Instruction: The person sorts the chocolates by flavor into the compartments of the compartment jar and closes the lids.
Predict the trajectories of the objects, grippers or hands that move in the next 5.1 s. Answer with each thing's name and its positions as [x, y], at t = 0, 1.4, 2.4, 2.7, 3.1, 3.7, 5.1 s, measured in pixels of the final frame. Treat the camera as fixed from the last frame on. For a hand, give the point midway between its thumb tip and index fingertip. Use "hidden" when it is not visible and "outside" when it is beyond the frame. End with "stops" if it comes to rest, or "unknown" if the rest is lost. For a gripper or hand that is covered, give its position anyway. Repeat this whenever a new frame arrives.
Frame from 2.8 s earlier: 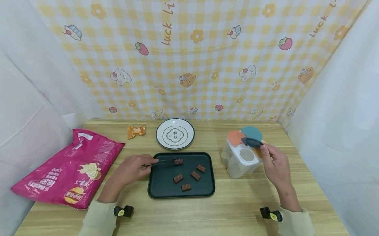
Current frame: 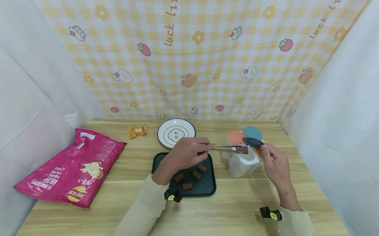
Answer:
metal tongs: [221, 148] [219, 151] [162, 175] [162, 176] [161, 178] [162, 178] [175, 169]
brown chocolate piece: [179, 178] [179, 178] [179, 178] [179, 178] [179, 176] [180, 176] [195, 167]
left hand: [210, 150] [210, 152] [158, 179] [156, 181] [154, 183] [153, 182] [165, 174]

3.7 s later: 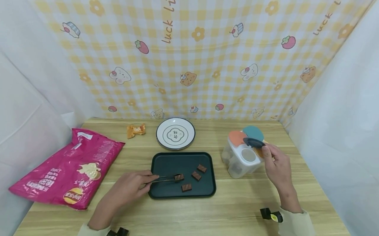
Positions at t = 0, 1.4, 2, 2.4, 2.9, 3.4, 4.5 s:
metal tongs: [160, 179] [174, 170] [209, 158] [224, 153] [228, 153] [228, 154] [189, 170]
brown chocolate piece: [179, 177] [194, 168] [229, 159] [246, 151] [248, 153] hidden hidden
left hand: [152, 183] [164, 176] [199, 162] [215, 155] [220, 154] [219, 155] [183, 171]

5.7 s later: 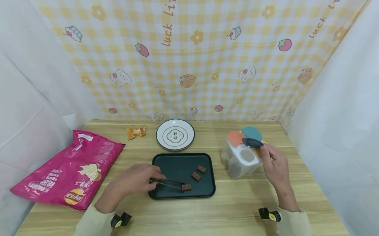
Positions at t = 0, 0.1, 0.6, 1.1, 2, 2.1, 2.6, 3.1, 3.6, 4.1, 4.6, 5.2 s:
metal tongs: [166, 184] [166, 183] [166, 182] [167, 181] [185, 162] [192, 161] [217, 155] [224, 154] [224, 155] [223, 155] [202, 161] [178, 172]
brown chocolate piece: [186, 187] [187, 187] [187, 186] [188, 185] [210, 162] [216, 160] [240, 153] [247, 150] hidden hidden hidden hidden
left hand: [157, 184] [157, 185] [157, 184] [158, 183] [176, 165] [182, 163] [206, 158] [213, 156] [216, 157] [214, 157] [195, 163] [174, 174]

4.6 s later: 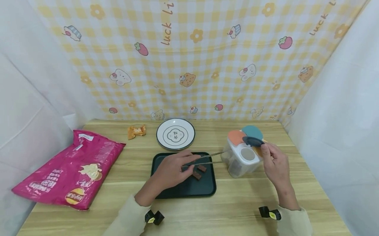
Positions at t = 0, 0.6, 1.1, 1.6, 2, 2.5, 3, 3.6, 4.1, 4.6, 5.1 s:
metal tongs: [202, 161] [178, 172] [177, 174] [177, 174] [178, 175] [178, 174] [178, 173] [184, 164] [206, 153] [220, 149] [220, 151]
brown chocolate piece: [197, 175] [197, 175] [197, 175] [197, 175] [199, 175] [199, 176] [199, 174] [208, 166] [231, 153] [244, 149] [245, 151]
left hand: [196, 163] [174, 173] [170, 176] [170, 177] [169, 177] [169, 177] [167, 175] [175, 168] [194, 156] [209, 152] [211, 153]

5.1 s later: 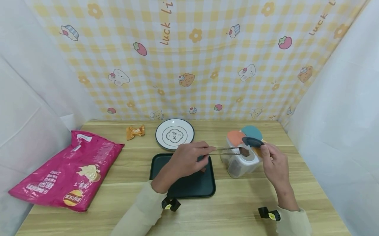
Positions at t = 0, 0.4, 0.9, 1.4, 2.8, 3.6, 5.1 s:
metal tongs: [219, 151] [219, 151] [212, 154] [191, 161] [183, 168] [183, 168] [218, 152]
brown chocolate piece: [203, 170] [203, 170] [203, 170] [203, 170] [202, 168] [202, 167] [243, 150]
left hand: [210, 154] [210, 154] [203, 157] [185, 163] [175, 170] [174, 169] [207, 154]

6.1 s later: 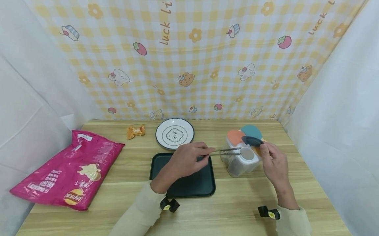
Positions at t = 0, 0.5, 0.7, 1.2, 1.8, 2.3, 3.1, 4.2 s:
metal tongs: [219, 152] [214, 154] [205, 156] [174, 163] [156, 168] [152, 170] [151, 171] [145, 171]
left hand: [210, 154] [206, 156] [198, 158] [168, 165] [149, 171] [147, 172] [146, 172] [212, 155]

